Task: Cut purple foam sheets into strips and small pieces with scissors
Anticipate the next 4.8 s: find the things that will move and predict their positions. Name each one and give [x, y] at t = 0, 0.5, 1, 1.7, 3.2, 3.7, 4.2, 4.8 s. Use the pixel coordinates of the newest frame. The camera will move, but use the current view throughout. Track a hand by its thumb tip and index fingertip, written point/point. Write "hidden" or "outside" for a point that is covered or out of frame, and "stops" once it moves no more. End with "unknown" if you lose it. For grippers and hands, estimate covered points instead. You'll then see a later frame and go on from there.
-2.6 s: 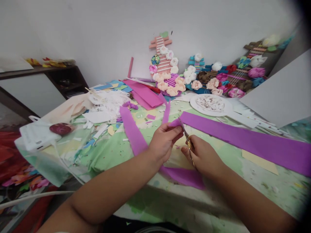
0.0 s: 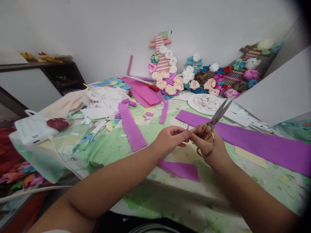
gold-handled scissors: [211, 126] [214, 123] [207, 129] [187, 137] [185, 137] [186, 137] [185, 138] [210, 128]
small purple foam piece: [188, 130] [190, 130] [181, 127] [174, 123] [171, 119] [174, 123] [174, 122] [178, 129]
left hand: [193, 131]/[192, 136] [191, 133]/[191, 134] [185, 129]/[185, 128] [182, 126]/[181, 127] [178, 121]/[177, 122] [178, 126]/[180, 129] [176, 125]/[179, 129] [179, 131]/[182, 136]
right hand: [189, 134]/[197, 134] [195, 132]/[201, 134] [194, 133]/[200, 137] [176, 143]/[185, 145] [178, 141]/[186, 148] [178, 142]/[187, 147] [179, 143]/[186, 148] [188, 132]/[195, 138]

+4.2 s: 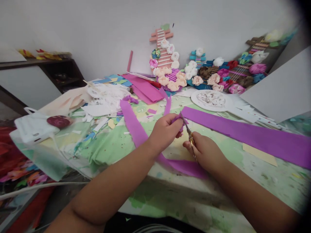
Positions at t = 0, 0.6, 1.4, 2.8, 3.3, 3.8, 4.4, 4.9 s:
gold-handled scissors: [190, 136] [218, 125] [224, 121] [192, 135] [211, 129] [220, 124] [194, 135] [194, 136]
small purple foam piece: [179, 118] [183, 126] [192, 134] [176, 119] [185, 124] [190, 133] [184, 122] [187, 122]
left hand: [182, 122]/[185, 127] [185, 129]/[187, 133] [187, 138]/[200, 131] [186, 122]/[180, 123] [196, 128]/[189, 131] [199, 133]/[194, 137] [189, 122]/[185, 121] [190, 128]/[189, 125]
right hand: [184, 141]/[192, 146] [195, 130]/[201, 135] [201, 130]/[209, 130] [182, 140]/[192, 145] [188, 136]/[195, 136] [195, 132]/[202, 132] [184, 137]/[192, 139] [184, 138]/[194, 144]

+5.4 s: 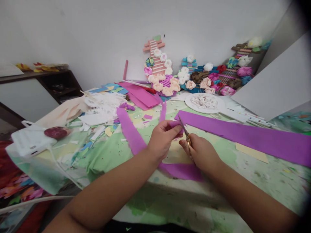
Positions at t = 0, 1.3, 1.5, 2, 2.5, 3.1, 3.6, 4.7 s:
gold-handled scissors: [188, 137] [187, 138] [186, 139] [196, 134] [187, 139] [187, 139] [188, 139] [190, 138]
small purple foam piece: [176, 124] [173, 125] [171, 126] [168, 132] [176, 133] [175, 132] [176, 133] hidden
left hand: [182, 126]/[180, 125] [178, 128]/[179, 133] [176, 130]/[176, 134] [172, 124]/[170, 132] [179, 131]/[180, 136] [177, 133]/[178, 139] [178, 133]/[179, 137] [175, 130]/[171, 137]
right hand: [179, 140]/[188, 146] [179, 143]/[188, 148] [179, 144]/[188, 149] [189, 135]/[191, 143] [179, 143]/[189, 146] [181, 143]/[190, 149] stops

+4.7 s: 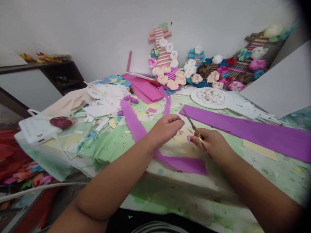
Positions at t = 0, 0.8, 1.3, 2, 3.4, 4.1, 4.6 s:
gold-handled scissors: [197, 132] [212, 123] [213, 119] [211, 121] [215, 120] [204, 128] [220, 130]
small purple foam piece: hidden [189, 133] [168, 111] [147, 103] [143, 106] stops
short purple foam strip: [180, 164] [180, 164] [180, 164] [180, 164] [181, 171] [167, 117] [184, 134]
left hand: [182, 123]/[178, 130] [192, 135]/[190, 139] [173, 111]/[169, 118] [148, 105]/[149, 106] [175, 181]/[174, 165] [171, 115]/[174, 113] [185, 125]/[187, 126]
right hand: [188, 136]/[199, 144] [191, 132]/[197, 132] [200, 123]/[205, 133] [199, 123]/[202, 132] [203, 122]/[204, 127] [204, 129]/[209, 130] [191, 139]/[181, 134]

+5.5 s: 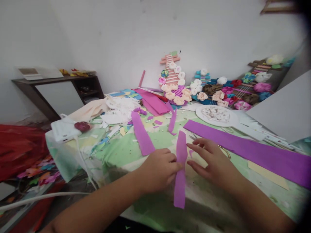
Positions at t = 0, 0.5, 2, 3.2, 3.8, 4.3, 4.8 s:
short purple foam strip: [181, 168] [168, 180] [173, 156] [173, 160] [172, 164] [172, 162] [171, 161]
left hand: [178, 171]/[182, 169] [162, 189]/[170, 178] [171, 159]/[175, 135] [171, 187]/[174, 172] [172, 197]/[171, 164] [169, 184]/[167, 167] [169, 196]/[171, 178]
right hand: [192, 161]/[186, 145] [177, 201]/[168, 194] [178, 159]/[175, 158] [175, 170]/[174, 170] [176, 179]/[177, 175] [175, 171]/[176, 170] [174, 172]/[175, 175]

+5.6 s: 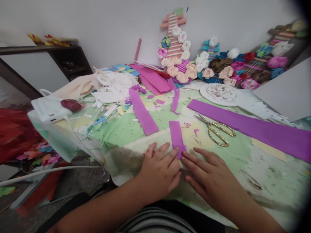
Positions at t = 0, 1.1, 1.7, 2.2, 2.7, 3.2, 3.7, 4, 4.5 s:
gold-handled scissors: [210, 125] [210, 125] [212, 126] [213, 123] [197, 121] [196, 121] [198, 121] [198, 122] [221, 114]
short purple foam strip: [177, 140] [198, 147] [190, 116] [184, 115] [187, 112] [187, 115] [190, 118] [191, 119] [190, 127]
left hand: [180, 173]/[179, 162] [208, 151]/[205, 149] [202, 111]/[198, 109] [194, 110]/[190, 107] [189, 104]/[188, 101] [193, 108]/[190, 105] [197, 111]/[196, 105] [197, 112]/[194, 107] [200, 115]/[198, 112]
right hand: [188, 175]/[181, 160] [214, 143]/[207, 146] [209, 131]/[214, 136] [213, 130]/[218, 133] [186, 130]/[191, 125] [189, 125]/[196, 130] [189, 126]/[199, 131] [190, 125]/[199, 132] [204, 117]/[208, 120]

